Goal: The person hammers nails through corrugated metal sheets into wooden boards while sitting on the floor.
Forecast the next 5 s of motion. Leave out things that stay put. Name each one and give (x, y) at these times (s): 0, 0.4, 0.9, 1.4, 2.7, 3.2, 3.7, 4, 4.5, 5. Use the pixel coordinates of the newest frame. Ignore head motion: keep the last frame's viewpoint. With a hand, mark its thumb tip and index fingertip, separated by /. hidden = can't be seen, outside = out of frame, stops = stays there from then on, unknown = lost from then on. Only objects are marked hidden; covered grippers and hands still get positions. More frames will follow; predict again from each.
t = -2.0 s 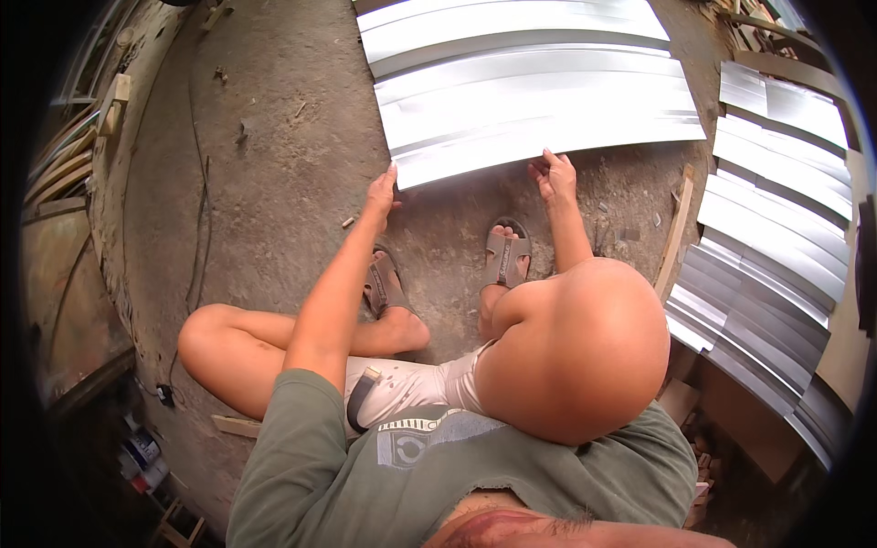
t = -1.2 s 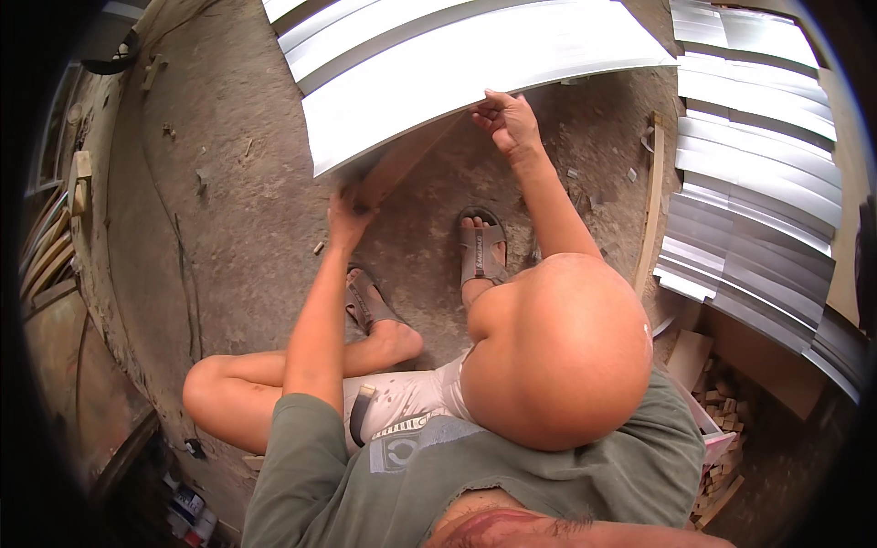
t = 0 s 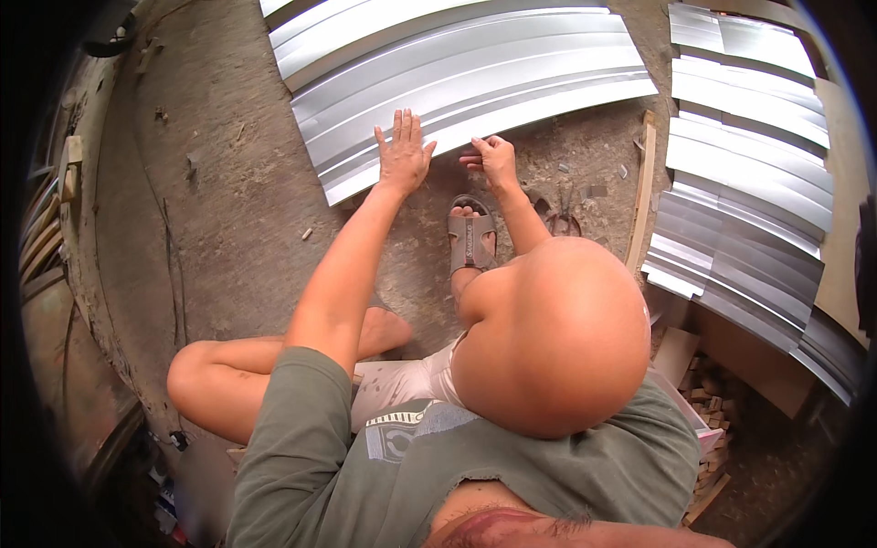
corrugated metal sheet: (466, 79) (465, 86) (457, 86) (460, 82) (452, 77) (462, 66) (465, 65) (457, 72) (438, 97) (438, 97)
claw hammer: (518, 247) (518, 247) (518, 247) hidden hidden hidden hidden hidden (520, 233) (515, 227)
left hand: (433, 143)/(415, 116) (428, 133)/(413, 106) (431, 132)/(415, 105) (430, 136)/(414, 107) (423, 161)/(395, 113) unknown
right hand: (474, 136)/(473, 144) (470, 134)/(475, 147) (439, 99)/(458, 78) (423, 104)/(446, 81) (397, 117)/(411, 84) (433, 97)/(452, 69) (423, 102)/(441, 74) (418, 112)/(431, 82) (528, 235)/(550, 239) (520, 237)/(526, 243)

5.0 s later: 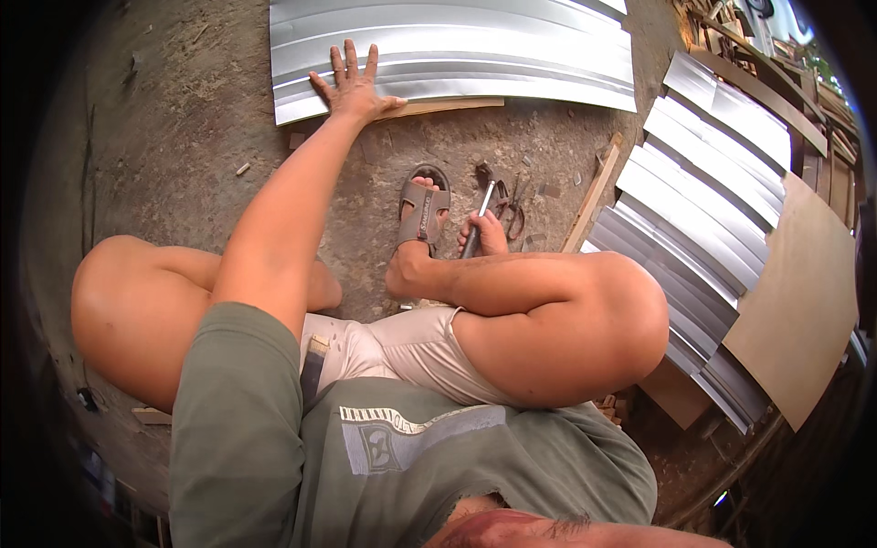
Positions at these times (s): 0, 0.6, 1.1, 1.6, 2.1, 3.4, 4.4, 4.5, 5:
corrugated metal sheet: (455, 51) (455, 51) (455, 51) (455, 51) (455, 51) (455, 51) (447, 58) (441, 58) (415, 54)
claw hammer: (482, 210) (672, 248) (775, 265) (442, 139) (434, 143) (438, 146) (436, 155) (438, 168) (392, 221)
right hand: (467, 212)/(471, 219) (672, 260)/(665, 255) (757, 250)/(749, 230) (429, 150)/(437, 165) (426, 156)/(436, 166) (434, 147)/(443, 157) (430, 142)/(427, 161) (437, 153)/(426, 175) (358, 103)/(382, 85)

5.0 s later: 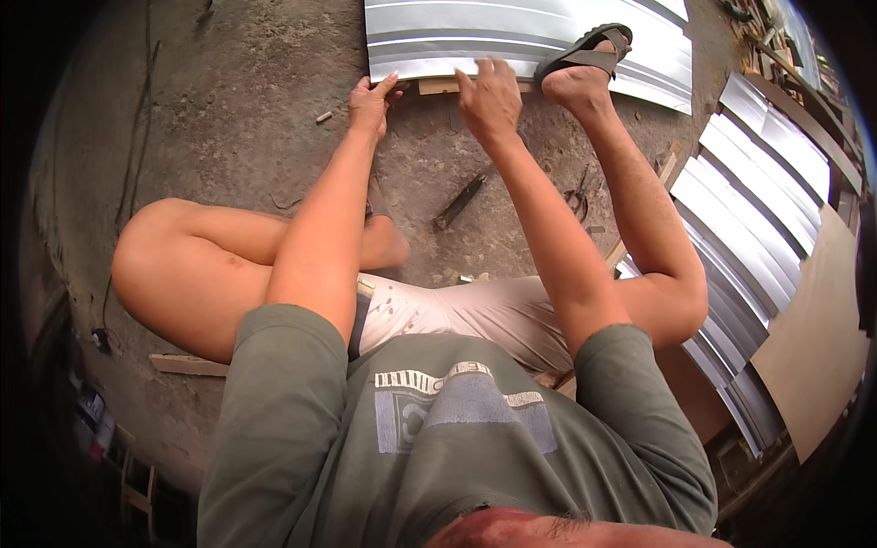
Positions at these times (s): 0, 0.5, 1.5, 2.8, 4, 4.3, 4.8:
corrugated metal sheet: (532, 37) (534, 28) (543, 40) (551, 35) (543, 29) (539, 29) (531, 27)
claw hammer: (473, 189) (473, 189) (487, 178) (488, 113) (453, 159) (461, 162) (460, 117)
left hand: (398, 75)/(390, 71) (397, 78)/(393, 82) (393, 74)/(386, 74) (401, 68)/(394, 71) (399, 77)/(392, 81) (403, 83)/(397, 87) (401, 81)/(394, 90)
right hand: (455, 74)/(478, 62) (396, 44)/(428, 4) (489, 135)/(507, 142) (479, 120)/(488, 127) (447, 136)/(446, 154) (457, 141)/(454, 157) (455, 124)/(465, 133)

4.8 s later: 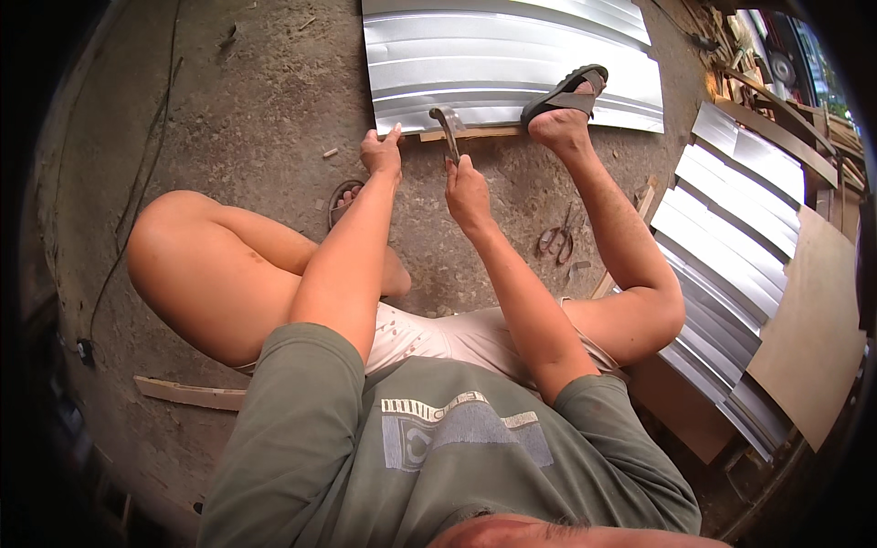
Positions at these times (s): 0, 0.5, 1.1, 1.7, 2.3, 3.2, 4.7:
corrugated metal sheet: (514, 70) (518, 69) (517, 72) (516, 73) (519, 65) (543, 75) (540, 91)
claw hammer: (454, 152) (476, 151) (498, 150) (481, 147) (517, 181) (533, 189) (486, 162)
left hand: (398, 125)/(392, 134) (397, 121)/(389, 129) (395, 123)/(388, 130) (397, 124)/(390, 132) (398, 119)/(389, 122) (433, 114)/(401, 100) (433, 140)/(406, 134)
right hand: (447, 163)/(456, 172) (473, 160)/(481, 167) (488, 158)/(495, 167) (476, 161)/(484, 169) (506, 168)/(507, 188) (522, 179)/(523, 198) (483, 171)/(491, 180)

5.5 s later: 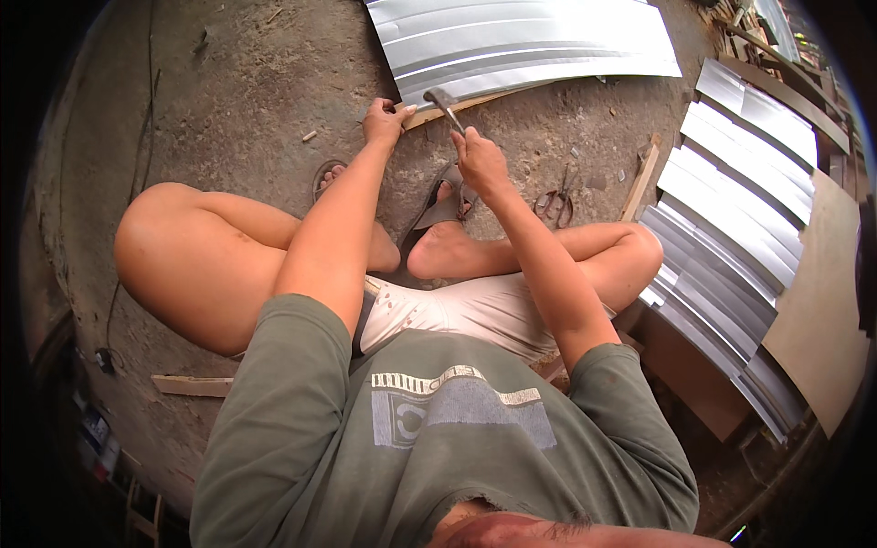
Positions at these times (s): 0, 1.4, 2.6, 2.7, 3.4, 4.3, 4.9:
claw hammer: (458, 129) (466, 131) (457, 133) (454, 131) (473, 126) (477, 119) (462, 128)
left hand: (416, 107)/(394, 104) (417, 83)/(409, 78) (414, 101)/(376, 107) stops

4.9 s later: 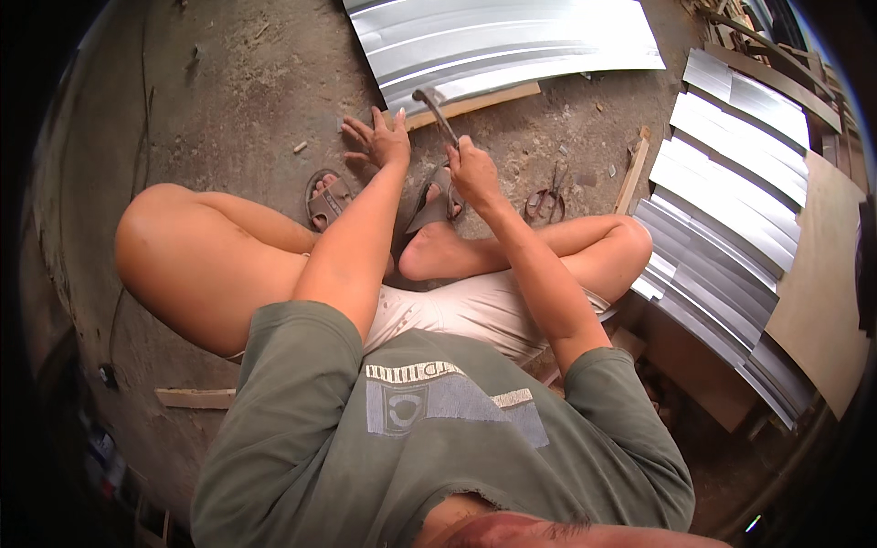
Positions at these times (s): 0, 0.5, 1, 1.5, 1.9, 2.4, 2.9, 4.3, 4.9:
claw hammer: (449, 133) (444, 133) (443, 139) (454, 133) (463, 129) (470, 124) (480, 122) (471, 128) (486, 129)
right hand: (448, 150)/(462, 156) (446, 148)/(460, 155) (447, 152)/(460, 158) (459, 150)/(470, 153) (462, 142)/(473, 149) (469, 141)/(482, 148) (473, 142)/(484, 148) (470, 140)/(479, 147) (483, 139)/(493, 149)

